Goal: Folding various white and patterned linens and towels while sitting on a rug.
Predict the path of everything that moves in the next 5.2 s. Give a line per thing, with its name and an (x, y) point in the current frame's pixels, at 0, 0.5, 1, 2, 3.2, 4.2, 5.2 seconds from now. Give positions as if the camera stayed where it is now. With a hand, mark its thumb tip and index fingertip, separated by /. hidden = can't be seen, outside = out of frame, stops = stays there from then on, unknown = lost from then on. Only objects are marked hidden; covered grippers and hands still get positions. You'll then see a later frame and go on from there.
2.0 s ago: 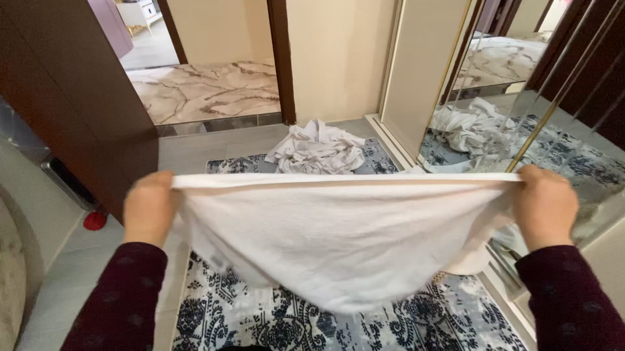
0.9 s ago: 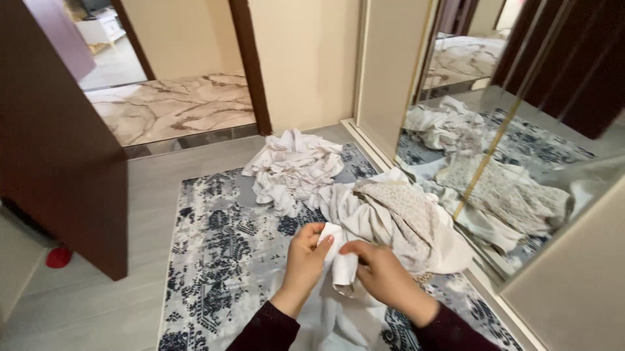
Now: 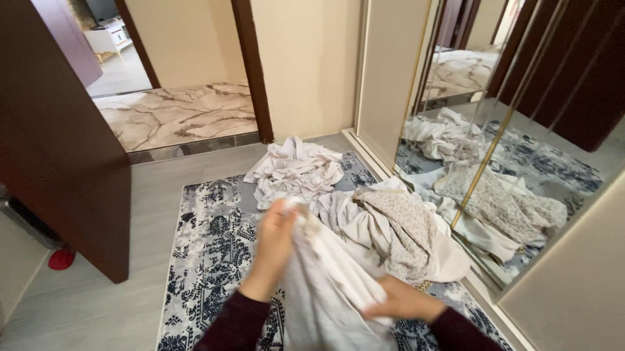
white towel with beige embroidery: (330, 288) (335, 262) (335, 259) (326, 285) (356, 324) (342, 299) (310, 303)
left hand: (295, 208)/(303, 205) (232, 205)/(239, 207) (260, 216)/(272, 220) (342, 234)/(345, 229) (334, 283)/(335, 272) (267, 272)/(273, 263) outside
right hand: (366, 316)/(365, 303) (448, 219)/(446, 215) (413, 219)/(409, 215) (366, 265)/(365, 239) (352, 283)/(352, 282) (360, 257)/(360, 245) (363, 348)/(358, 341)

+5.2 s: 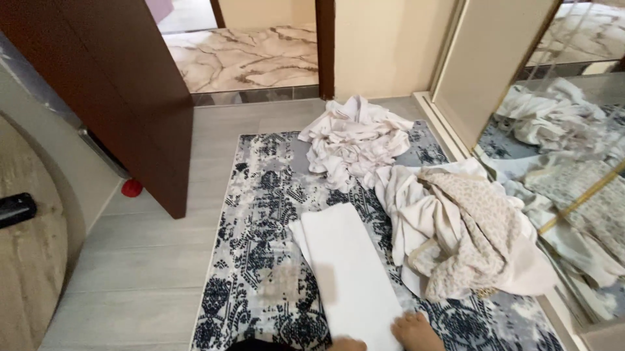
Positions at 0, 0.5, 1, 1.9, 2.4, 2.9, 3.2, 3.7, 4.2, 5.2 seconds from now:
white towel with beige embroidery: (350, 278) (352, 282) (348, 276) (389, 283) (391, 285) (378, 285) (331, 261) (326, 269) (314, 233) (321, 296)
left hand: outside (321, 267)/(305, 252) (317, 247)/(313, 257) (317, 239)/(318, 234) (309, 249)/(308, 246) (295, 236)/(291, 241) (244, 219)/(247, 219) (211, 214)/(210, 195) (194, 253)/(200, 235) (252, 277)/(243, 273)

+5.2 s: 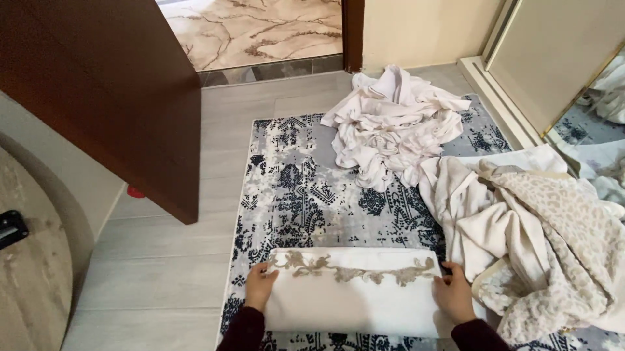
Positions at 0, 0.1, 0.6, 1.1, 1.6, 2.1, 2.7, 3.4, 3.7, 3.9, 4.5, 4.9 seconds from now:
white towel with beige embroidery: (353, 291) (354, 288) (353, 284) (353, 287) (353, 287) (334, 301) (346, 316) (370, 284) (368, 288) (370, 287) (367, 286) (363, 284)
left hand: (278, 271)/(268, 265) (280, 272)/(272, 262) (321, 252)/(316, 241) (310, 287)/(301, 257) (314, 346)/(338, 321) (238, 232)/(242, 229) (300, 286)/(292, 274) outside/(423, 326) outside/(395, 339) outside (363, 343)/(368, 326) outside/(403, 328)
right hand: (436, 277)/(445, 265) (435, 280)/(437, 275) (397, 252)/(407, 233) (401, 280)/(403, 253) (407, 337)/(387, 316) (429, 340)/(417, 328) (437, 343)/(429, 335) (435, 338)/(429, 334) (433, 350)/(421, 335) outside/(419, 328) (415, 326)/(416, 336) (402, 314)/(406, 315)

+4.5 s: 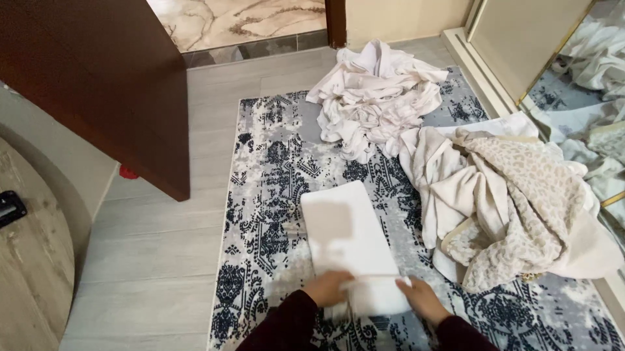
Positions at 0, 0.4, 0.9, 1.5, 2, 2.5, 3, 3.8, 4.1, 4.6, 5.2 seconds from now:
white towel with beige embroidery: (352, 249) (347, 247) (341, 259) (343, 258) (335, 257) (338, 245) (341, 241) (277, 223) (244, 242) (233, 242) (233, 244)
left hand: (346, 297)/(351, 283) (371, 310)/(384, 284) (345, 303)/(349, 290) (324, 305)/(340, 277) (323, 280)/(324, 264) (338, 284)/(356, 266) (326, 249)/(338, 234) (255, 239)/(265, 234) (231, 265)/(246, 263) (240, 269)/(247, 272) (220, 272)/(207, 288)
right hand: (395, 283)/(397, 293) (384, 274)/(389, 275) (375, 303)/(372, 284) (373, 272)/(384, 267) (357, 275)/(357, 254) (354, 242)/(364, 224) (357, 240)/(353, 234) (320, 207)/(318, 203) (284, 255)/(286, 248) (250, 256)/(258, 243) (409, 253)/(411, 240)

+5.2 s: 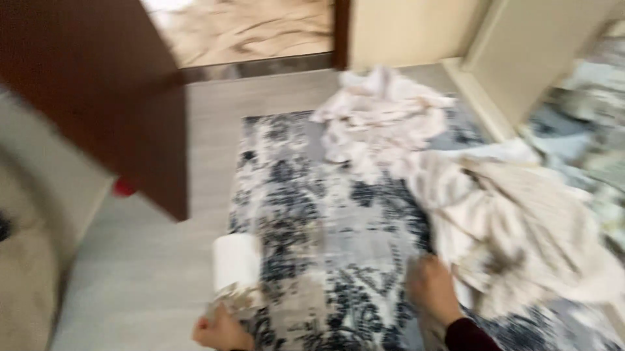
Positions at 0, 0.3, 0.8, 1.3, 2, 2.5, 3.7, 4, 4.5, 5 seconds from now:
beige leopard-print towel: (527, 229) (526, 224) (548, 242) (564, 347) (494, 306) outside outside outside (428, 326) (364, 278)
left hand: (218, 301)/(204, 318) (312, 266)/(299, 260) (504, 300)/(507, 268) (423, 222)/(433, 216) (326, 229)/(330, 229) (474, 343)/(472, 333) (466, 323)/(471, 318) (444, 350)/(432, 327) (330, 320)/(322, 315) (257, 330)/(266, 324)
right hand: (415, 281)/(416, 268) (510, 267)/(557, 258) (567, 303)/(562, 278) outside outside (503, 350)/outside outside/(488, 307) (487, 340)/(476, 310) (592, 297)/(573, 254) (475, 326)/(455, 318)

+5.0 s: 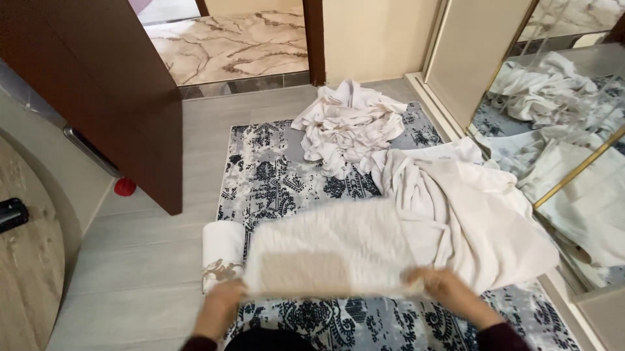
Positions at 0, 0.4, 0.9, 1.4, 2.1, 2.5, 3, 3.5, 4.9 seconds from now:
beige leopard-print towel: (330, 252) (330, 284) (324, 279) (325, 284) (328, 282) (330, 270) (331, 268) (335, 274) (330, 265)
large plain cream towel: (469, 222) (459, 209) (461, 224) (458, 215) stops
left hand: (237, 300)/(245, 294) (253, 314)/(253, 313) (261, 272)/(272, 252) (279, 270)/(293, 256) (275, 251)/(273, 235) (293, 252)/(286, 234) (280, 281)/(257, 260) (262, 306)/(254, 307) (297, 265)/(282, 240)
right hand: (420, 282)/(405, 278) (414, 250)/(403, 225) (471, 217)/(473, 219) (362, 253)/(359, 243) (377, 251)/(379, 236) (365, 237)/(364, 226) (380, 259)/(394, 238) (402, 308)/(420, 308) (369, 256)/(376, 234)

